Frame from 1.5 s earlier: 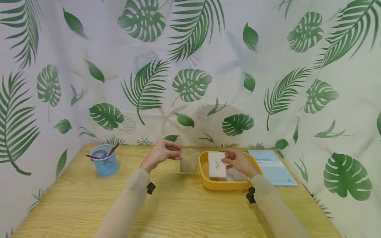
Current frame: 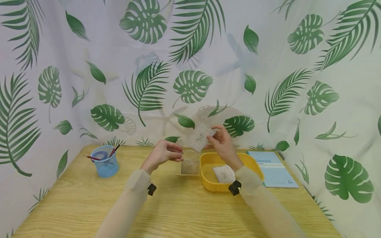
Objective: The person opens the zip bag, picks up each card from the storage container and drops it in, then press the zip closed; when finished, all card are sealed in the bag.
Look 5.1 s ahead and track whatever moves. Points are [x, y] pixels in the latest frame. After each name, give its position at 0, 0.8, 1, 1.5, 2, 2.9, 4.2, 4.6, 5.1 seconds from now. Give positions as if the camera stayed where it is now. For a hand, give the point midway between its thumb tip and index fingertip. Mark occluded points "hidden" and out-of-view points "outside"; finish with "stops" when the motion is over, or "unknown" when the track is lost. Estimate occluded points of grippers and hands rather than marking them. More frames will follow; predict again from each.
white printed card packet: [201, 138] [194, 146] [192, 147] [190, 155] hidden hidden hidden hidden hidden
right hand: [213, 131] [204, 137] [203, 138] [202, 144] [201, 149] [218, 156] [227, 170] stops

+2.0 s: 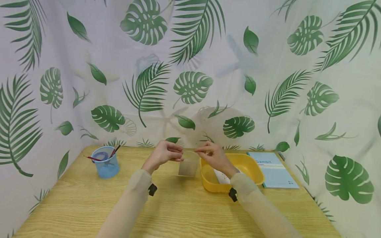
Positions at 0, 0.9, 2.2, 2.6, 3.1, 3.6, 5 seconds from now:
white printed card packet: [222, 177] [222, 177] [224, 175] [224, 175] [224, 175] [225, 175] [217, 157]
right hand: [202, 149] [218, 157] [227, 171] [227, 171] [227, 170] [227, 170] [225, 147]

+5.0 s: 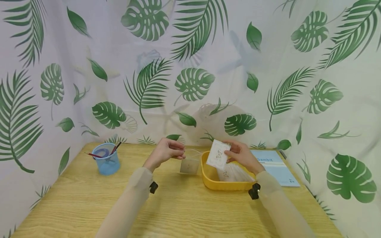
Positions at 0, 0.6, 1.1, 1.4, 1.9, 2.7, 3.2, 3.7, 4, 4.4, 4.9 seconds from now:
white printed card packet: [218, 155] [214, 148] [209, 143] [206, 137] [198, 143] [194, 153] [192, 161] hidden hidden hidden hidden
right hand: [226, 145] [224, 139] [221, 135] [218, 132] [210, 136] [204, 143] [205, 150] [207, 148] [213, 149] [219, 155] [228, 162]

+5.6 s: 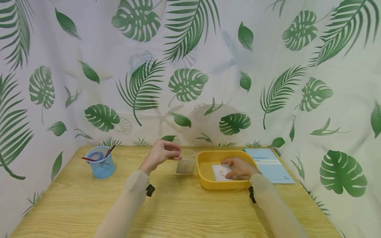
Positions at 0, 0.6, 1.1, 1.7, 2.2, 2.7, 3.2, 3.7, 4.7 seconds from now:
white printed card packet: [222, 173] [222, 170] [218, 157] [212, 141] [204, 137] [198, 136] [193, 146] [191, 150] [189, 155]
right hand: [226, 166] [226, 159] [226, 146] [224, 134] [217, 131] [210, 132] [205, 138] [202, 141] [199, 144]

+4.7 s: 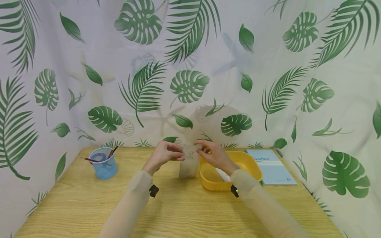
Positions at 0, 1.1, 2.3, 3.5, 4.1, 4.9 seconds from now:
right hand: [201, 145] [200, 146] [212, 150] [229, 165] [228, 166] [228, 157]

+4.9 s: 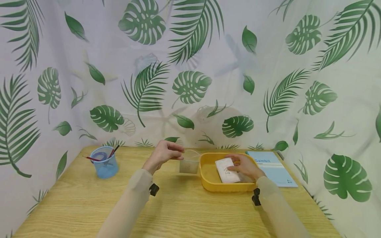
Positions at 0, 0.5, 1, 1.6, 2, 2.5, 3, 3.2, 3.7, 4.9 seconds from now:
white printed card packet: [227, 171] [222, 162] [218, 152] [212, 141] [205, 136] [198, 139] [196, 144] [196, 144] [193, 150] [191, 160]
right hand: [229, 158] [226, 151] [225, 142] [222, 133] [217, 130] [210, 133] [207, 135] [207, 136] [202, 140] [203, 150]

